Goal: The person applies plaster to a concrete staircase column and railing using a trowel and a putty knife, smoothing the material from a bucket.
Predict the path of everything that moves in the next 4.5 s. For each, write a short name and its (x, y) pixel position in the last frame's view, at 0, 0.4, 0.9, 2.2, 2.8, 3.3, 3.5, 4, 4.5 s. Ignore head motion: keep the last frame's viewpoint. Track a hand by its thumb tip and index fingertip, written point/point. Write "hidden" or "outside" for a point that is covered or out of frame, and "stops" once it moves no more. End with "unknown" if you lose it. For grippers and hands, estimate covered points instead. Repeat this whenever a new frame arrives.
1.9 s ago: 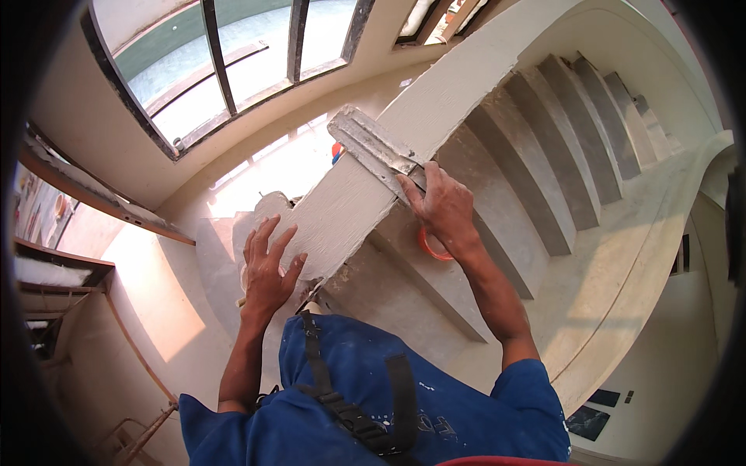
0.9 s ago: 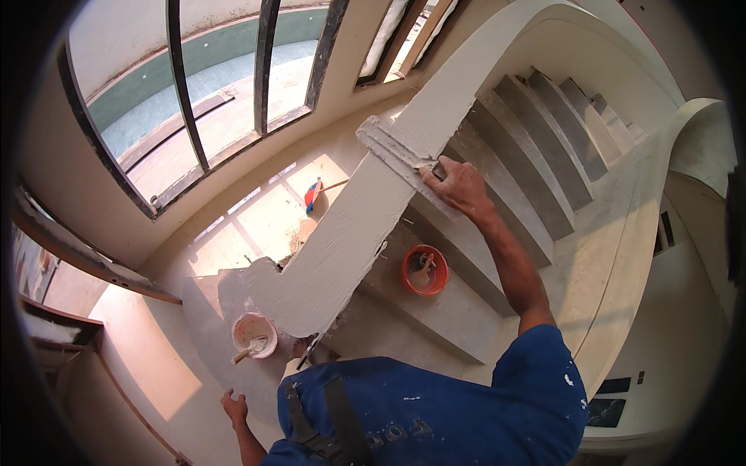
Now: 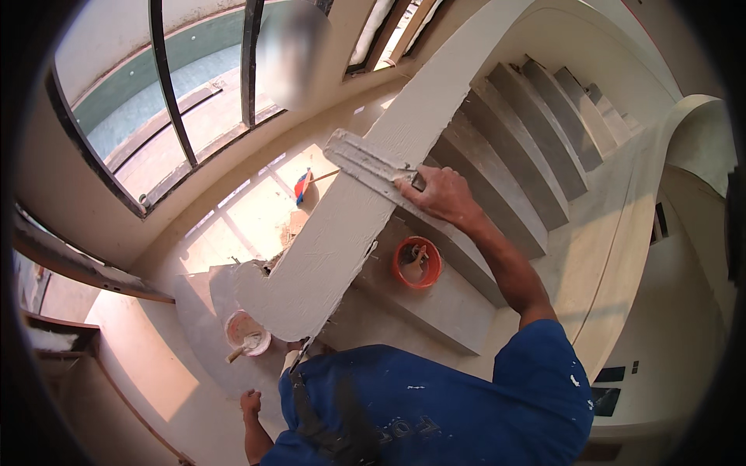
long rectangular plastering float: (381, 175) (383, 180) (398, 167) (482, 113) (431, 124) (472, 85) (478, 67) (465, 76) (481, 88)
left hand: (257, 389)/(252, 388) (249, 368)/(243, 363) (262, 404)/(258, 404) (261, 401)/(257, 399) (266, 401)/(263, 399) (267, 407)/(264, 406) (263, 408)/(260, 407) (263, 401)/(260, 399) (281, 401)/(281, 401)
right hand: (404, 191)/(425, 192) (403, 198)/(427, 196) (414, 170)/(434, 177) (477, 107)/(482, 118) (441, 135)/(456, 132) (482, 77)/(497, 83) (482, 63)/(496, 63) (475, 64)/(494, 63) (450, 272)/(450, 274)

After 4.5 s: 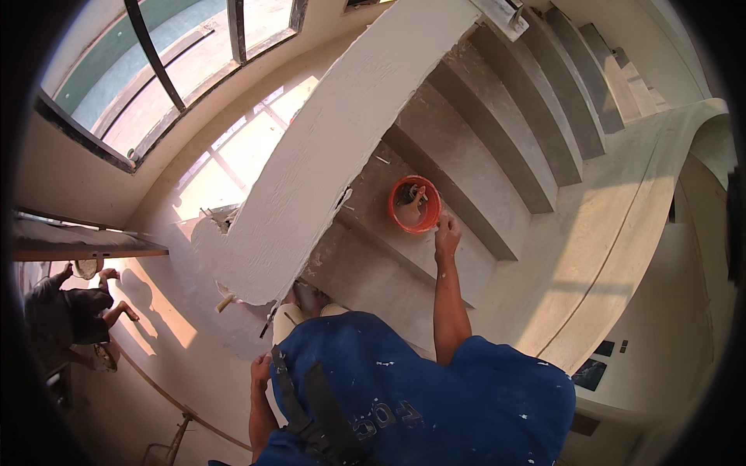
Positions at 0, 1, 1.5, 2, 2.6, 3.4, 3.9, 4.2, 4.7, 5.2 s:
orange bucket of water and tools: (414, 204) (408, 213) (365, 297) (327, 329) (289, 313) (270, 321) (274, 305) stops
left hand: (268, 354)/(269, 353) (278, 383)/(288, 393) (269, 380)/(264, 392) (243, 383)/(243, 383) (201, 326)/(199, 329) (145, 298)/(136, 309) (157, 305)/(152, 300) (213, 268)/(213, 256) (229, 261)/(231, 250) (229, 264)/(230, 255)
right hand: (443, 213)/(443, 214) (417, 203)/(423, 216) (399, 273)/(394, 281) (348, 312)/(344, 319) (300, 307)/(301, 312) (291, 328)/(291, 332) (286, 310)/(284, 317) (292, 313)/(288, 316) (296, 321)/(307, 330) (246, 303)/(251, 305)

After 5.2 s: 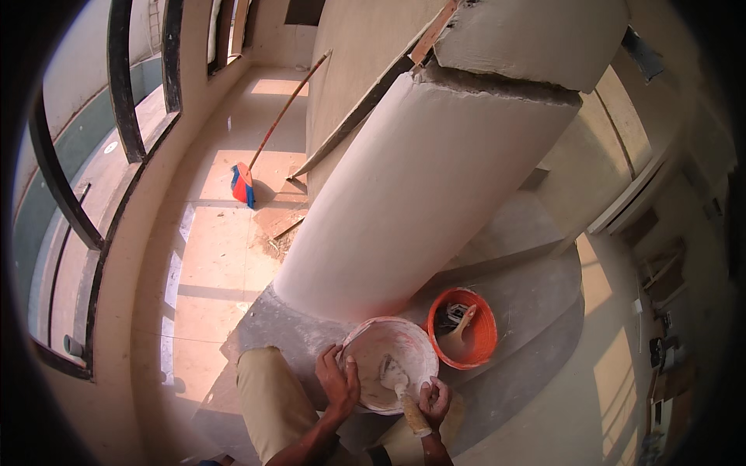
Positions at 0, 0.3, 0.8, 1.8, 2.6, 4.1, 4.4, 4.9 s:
plaster-coated bucket: (389, 365) (388, 364) (391, 361) (387, 363) (384, 362) (354, 383) (354, 385) (345, 379)
wooden-handled trowel: (406, 400) (406, 400) (406, 400) (406, 400) (406, 400) (389, 382) (389, 389) (352, 404)
right hand: (425, 385)/(432, 380) (425, 380)/(429, 377) (417, 378)/(427, 373) (401, 403)/(405, 395) (425, 334)/(430, 333) (420, 406)/(405, 378) (395, 412)/(391, 388) (365, 415)/(353, 413)

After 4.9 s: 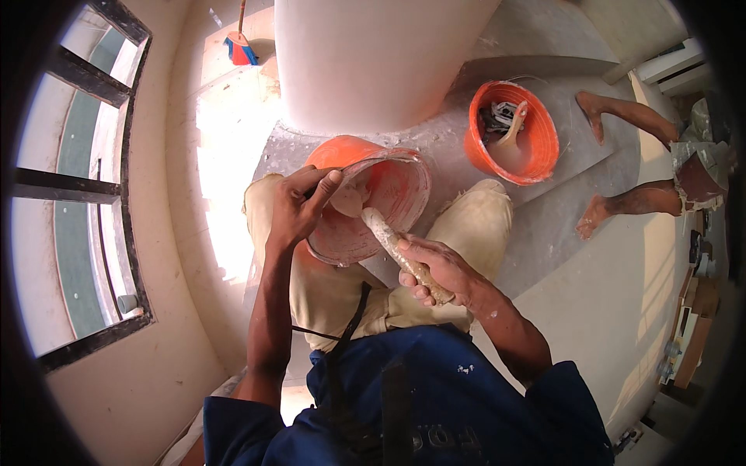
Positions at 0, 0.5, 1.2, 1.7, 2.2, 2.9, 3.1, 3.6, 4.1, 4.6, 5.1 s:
plaster-coated bucket: (367, 200) (370, 197) (373, 192) (362, 192) (366, 190) (365, 189) (368, 189) (400, 211) (401, 212) (402, 211) (395, 207)
wooden-handled trowel: (387, 236) (390, 231) (421, 198) (423, 171) stops
small black putty knife: hidden hidden hidden hidden hidden (528, 129) (541, 128) (397, 219) (386, 230) (384, 237) (393, 213)
left hand: (338, 175)/(336, 177) (355, 141)/(349, 143) (340, 139)/(334, 139) (293, 156)/(300, 160) (300, 153)/(302, 156) (301, 152)/(302, 154) (302, 152)/(302, 154) (362, 173)/(359, 166) (370, 172)/(364, 164) (371, 171)/(365, 164) (345, 169)/(343, 166)
right hand: (403, 249)/(391, 249) (431, 262)/(405, 227) (438, 243)/(427, 201) (481, 130)/(483, 134) (491, 143)/(488, 146) (524, 128)/(522, 119) (543, 123)/(543, 116) (401, 239)/(401, 229) (398, 233)/(388, 223) (386, 241)/(379, 235) (406, 217)/(388, 207)

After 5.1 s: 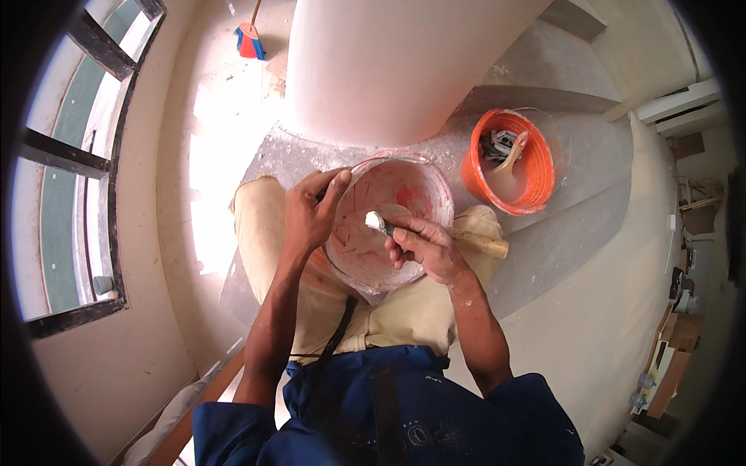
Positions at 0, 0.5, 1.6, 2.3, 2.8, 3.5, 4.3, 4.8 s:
plaster-coated bucket: (389, 221) (367, 203) (372, 203) (372, 205) (365, 205) (364, 205) (401, 228) (374, 207)
small black putty knife: (387, 227) (606, 60) hidden hidden hidden hidden (361, 244) (529, 148)
left hand: (344, 177)/(342, 174) (304, 163)/(310, 168) (310, 163)/(315, 165) (310, 164)/(314, 166) (305, 164)/(306, 166) (302, 164)/(303, 165) (366, 187)/(360, 178) (314, 165)/(315, 165)
right hand: (399, 233)/(381, 221) (604, 85)/(607, 49) unknown

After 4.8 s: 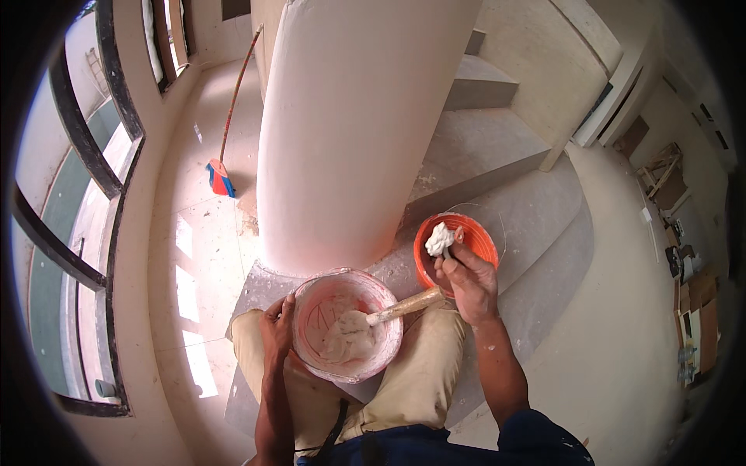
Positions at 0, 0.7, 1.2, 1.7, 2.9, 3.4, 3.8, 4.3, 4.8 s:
small black putty knife: (446, 247) outside outside outside outside outside outside outside outside
right hand: (449, 266)/(443, 240) outside outside outside outside outside outside outside (460, 5)/outside

